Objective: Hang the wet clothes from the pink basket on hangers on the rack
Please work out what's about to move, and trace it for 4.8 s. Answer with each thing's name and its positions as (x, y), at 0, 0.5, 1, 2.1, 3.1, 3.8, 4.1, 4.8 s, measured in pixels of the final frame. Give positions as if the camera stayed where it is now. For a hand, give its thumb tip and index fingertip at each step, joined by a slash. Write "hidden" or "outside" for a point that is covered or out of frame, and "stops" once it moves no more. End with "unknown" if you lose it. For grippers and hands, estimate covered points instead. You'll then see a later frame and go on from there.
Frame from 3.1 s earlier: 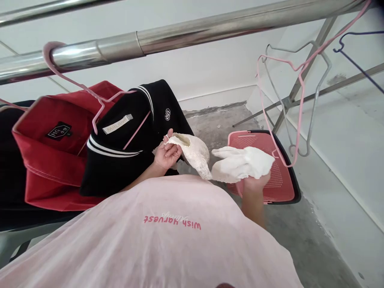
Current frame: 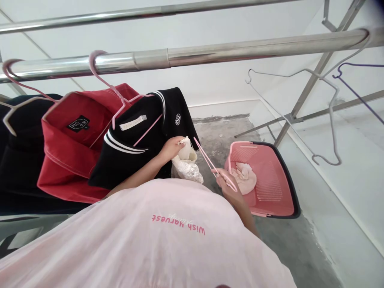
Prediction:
cream lace top: (186, 164) (200, 160) (216, 142) (212, 168) (214, 161) (208, 162) (201, 157) (191, 145)
thin pink hanger: (215, 166) (220, 168) (237, 156) (237, 157) (229, 151) (209, 149) (203, 133) (170, 105)
left hand: (186, 144)/(188, 142) (198, 171)/(204, 167) (179, 156)/(184, 153) (187, 170)/(189, 168) (186, 165)/(187, 160) (192, 170)/(188, 172) (186, 163)/(181, 162) (148, 159)/(147, 152)
right hand: (218, 176)/(212, 171) (216, 165)/(212, 164) (235, 144)/(237, 143) (257, 139)/(249, 138) (232, 139)/(242, 139) (213, 141)/(218, 141) (207, 145)/(210, 144) (199, 154)/(201, 156)

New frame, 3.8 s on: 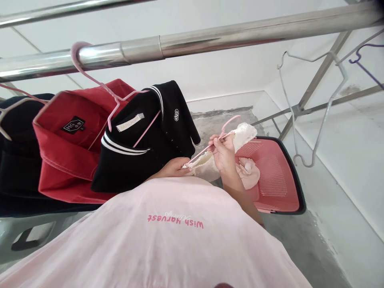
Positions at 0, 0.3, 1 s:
cream lace top: (210, 160) (203, 155) (191, 144)
thin pink hanger: (211, 146) (204, 130) (168, 101)
left hand: (194, 169)/(190, 170) (187, 162)/(182, 161) (146, 162)/(144, 154)
right hand: (215, 138)/(221, 138) (209, 143)/(212, 142) (201, 152)/(203, 154)

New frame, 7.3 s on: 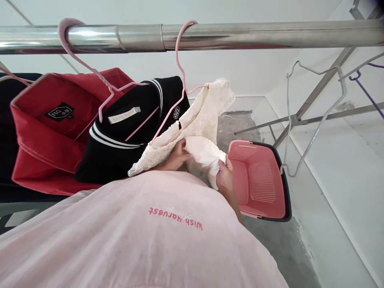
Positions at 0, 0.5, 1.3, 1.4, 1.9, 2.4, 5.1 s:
white knit top: (206, 154) (197, 161) (195, 163) (194, 161) (206, 161) (211, 173) (186, 165)
grey wire hanger: (313, 102) (313, 102) (313, 102) (313, 102) (313, 102) (313, 102) (274, 176)
left hand: (193, 155)/(190, 140) (201, 161)/(196, 156) (186, 147)/(181, 149) (186, 147)/(181, 148) (190, 151)/(185, 149) (198, 170)/(195, 172) (187, 158)/(188, 157)
right hand: (219, 160)/(217, 156) (198, 167)/(196, 157) (204, 165)/(205, 167) (203, 167)/(204, 168) (229, 161)/(228, 164) (234, 161)/(231, 165) (279, 181)/(267, 183)

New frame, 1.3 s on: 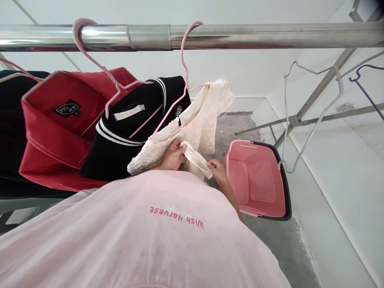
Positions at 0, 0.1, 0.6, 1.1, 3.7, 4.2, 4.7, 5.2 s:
white knit top: (197, 161) (195, 159) (207, 160) (212, 171) (188, 163) (191, 164) (196, 166) (198, 166)
grey wire hanger: (311, 102) (311, 102) (311, 102) (311, 102) (274, 174) (245, 163) (241, 166) (240, 169)
left hand: (188, 145)/(183, 146) (188, 145)/(183, 146) (192, 149)/(187, 147) (199, 168)/(196, 170) (189, 155)/(190, 155) (191, 161)/(193, 162) stops
right hand: (206, 164)/(206, 166) (204, 166)/(205, 167) (230, 160)/(229, 163) (235, 160)/(232, 164) (280, 178)/(267, 181) (249, 174)/(237, 177) (250, 178)/(241, 178) (250, 179)/(239, 181)

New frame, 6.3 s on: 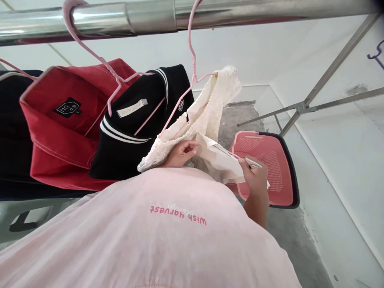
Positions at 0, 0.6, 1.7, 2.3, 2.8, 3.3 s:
white knit top: (219, 162) (221, 153) (215, 164) (223, 168) (247, 170) (289, 174)
grey wire hanger: (237, 158) (256, 163) (235, 162) (227, 155) (272, 138) outside
left hand: (197, 152)/(199, 145) (197, 153)/(193, 137) (194, 150)/(192, 139) (193, 149)/(193, 152) unknown
right hand: (240, 159)/(240, 168) (259, 166)/(253, 168) (241, 163)/(241, 173) (255, 175)/(261, 186) unknown

